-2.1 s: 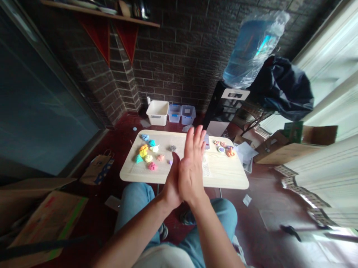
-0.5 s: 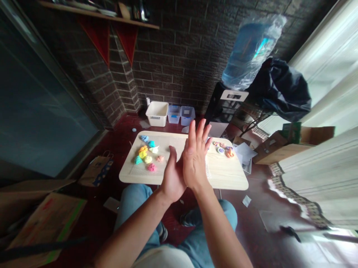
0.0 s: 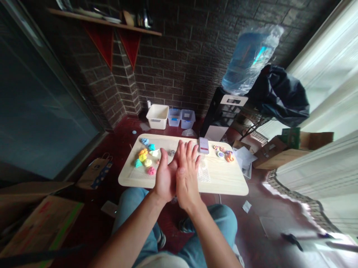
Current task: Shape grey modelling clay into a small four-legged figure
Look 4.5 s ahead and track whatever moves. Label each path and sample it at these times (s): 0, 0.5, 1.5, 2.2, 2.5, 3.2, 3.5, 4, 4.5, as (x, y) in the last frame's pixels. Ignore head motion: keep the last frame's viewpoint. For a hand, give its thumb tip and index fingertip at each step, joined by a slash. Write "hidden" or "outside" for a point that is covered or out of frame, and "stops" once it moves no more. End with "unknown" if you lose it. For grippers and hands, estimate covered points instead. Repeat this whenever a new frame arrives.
larger purple clay piece: hidden hidden (172, 185) (185, 180) (189, 177) hidden hidden hidden (178, 181)
left hand: (166, 148)/(183, 140) (173, 157)/(182, 147) (172, 160)/(187, 154) (173, 160)/(187, 155) (179, 164)/(190, 161) (171, 161)/(185, 149) (167, 163)/(184, 151) (168, 163)/(185, 153) (175, 162)/(191, 158)
right hand: (179, 164)/(182, 140) (176, 167)/(180, 146) (178, 190)/(177, 177) (189, 182)/(181, 180) (190, 182)/(188, 174) (184, 174)/(182, 147) (188, 173)/(191, 144) (196, 165)/(197, 142) (205, 157)/(197, 147)

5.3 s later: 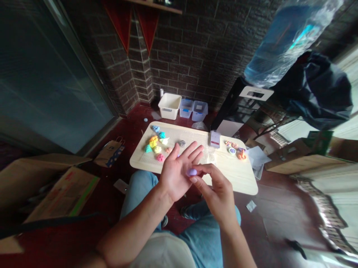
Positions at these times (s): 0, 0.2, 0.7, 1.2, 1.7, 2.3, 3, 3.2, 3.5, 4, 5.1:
larger purple clay piece: (192, 172) (189, 174) (187, 175) (186, 176) (185, 176) (184, 176) (183, 177) (184, 177) (205, 172) (205, 170) (210, 173)
left hand: (181, 143)/(199, 141) (178, 141)/(198, 138) (175, 141)/(194, 136) (174, 141)/(193, 136) (174, 141)/(195, 136) (174, 141)/(194, 136) (174, 141)/(195, 135) (176, 140)/(196, 136) (195, 156)/(206, 163) (202, 171)/(204, 166) (206, 175)/(207, 169)
right hand: (192, 176)/(192, 170) (190, 179)/(189, 172) (188, 182)/(187, 171) (188, 180)/(187, 171) (188, 179)/(187, 173) (186, 179)/(186, 179) (188, 179)/(185, 183) (190, 179)/(188, 181) (211, 175)/(207, 172) (222, 177)/(218, 165) (216, 181)/(214, 167)

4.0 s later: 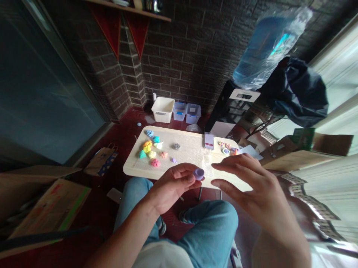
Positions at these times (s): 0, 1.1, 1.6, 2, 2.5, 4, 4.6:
larger purple clay piece: (199, 174) (204, 176) (204, 180) (203, 181) (186, 188) (181, 187) (196, 177)
left hand: (196, 176)/(198, 170) (200, 179)/(200, 173) (203, 186)/(199, 173) (193, 174)/(201, 170) (176, 150)/(197, 146) (161, 148)/(185, 137) (192, 173)/(196, 174)
right hand: (215, 180)/(211, 168) (209, 185)/(207, 171) (211, 184)/(207, 181) (212, 185)/(207, 181) (193, 191)/(187, 187) (182, 194)/(180, 185) (198, 183)/(196, 169)

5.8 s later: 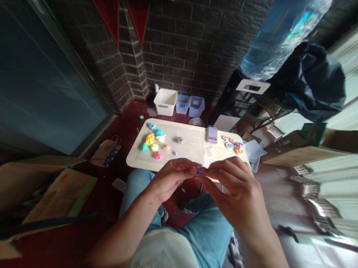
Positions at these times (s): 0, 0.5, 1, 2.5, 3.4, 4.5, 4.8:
left hand: (198, 170)/(201, 166) (193, 168)/(197, 166) (194, 170)/(199, 166) (198, 177)/(197, 163) (195, 170)/(196, 160) (201, 171)/(206, 167) (197, 168)/(203, 161)
right hand: (203, 175)/(200, 175) (203, 176)/(201, 166) (204, 175)/(199, 173) (206, 176)/(203, 173) (214, 175)/(211, 168) (208, 178)/(205, 173) (204, 181)/(207, 169)

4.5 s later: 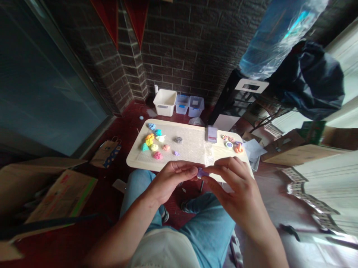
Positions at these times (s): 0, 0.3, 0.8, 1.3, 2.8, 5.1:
larger purple clay piece: (201, 173) (198, 169) (198, 170) (199, 174) (228, 153) (236, 149)
left hand: (199, 169)/(204, 165) (196, 166)/(202, 160) (195, 166)/(196, 170) (198, 168)/(197, 172) (202, 156)/(205, 160) (200, 154)/(198, 156)
right hand: (206, 176)/(203, 171) (203, 179)/(205, 167) (205, 176)/(203, 169) (204, 179)/(201, 174) (228, 158)/(223, 159) (233, 149)/(236, 149)

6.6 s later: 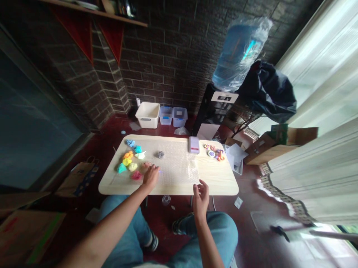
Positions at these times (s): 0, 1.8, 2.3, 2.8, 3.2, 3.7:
left hand: (164, 170)/(163, 167) (157, 189)/(172, 176) (152, 186)/(171, 173) (153, 190)/(168, 171) (157, 182)/(171, 168) (156, 184)/(169, 171)
right hand: (197, 185)/(199, 181) (151, 185)/(165, 158) (160, 189)/(173, 159) (168, 191)/(177, 161) (156, 191)/(167, 162) (163, 183)/(174, 158)

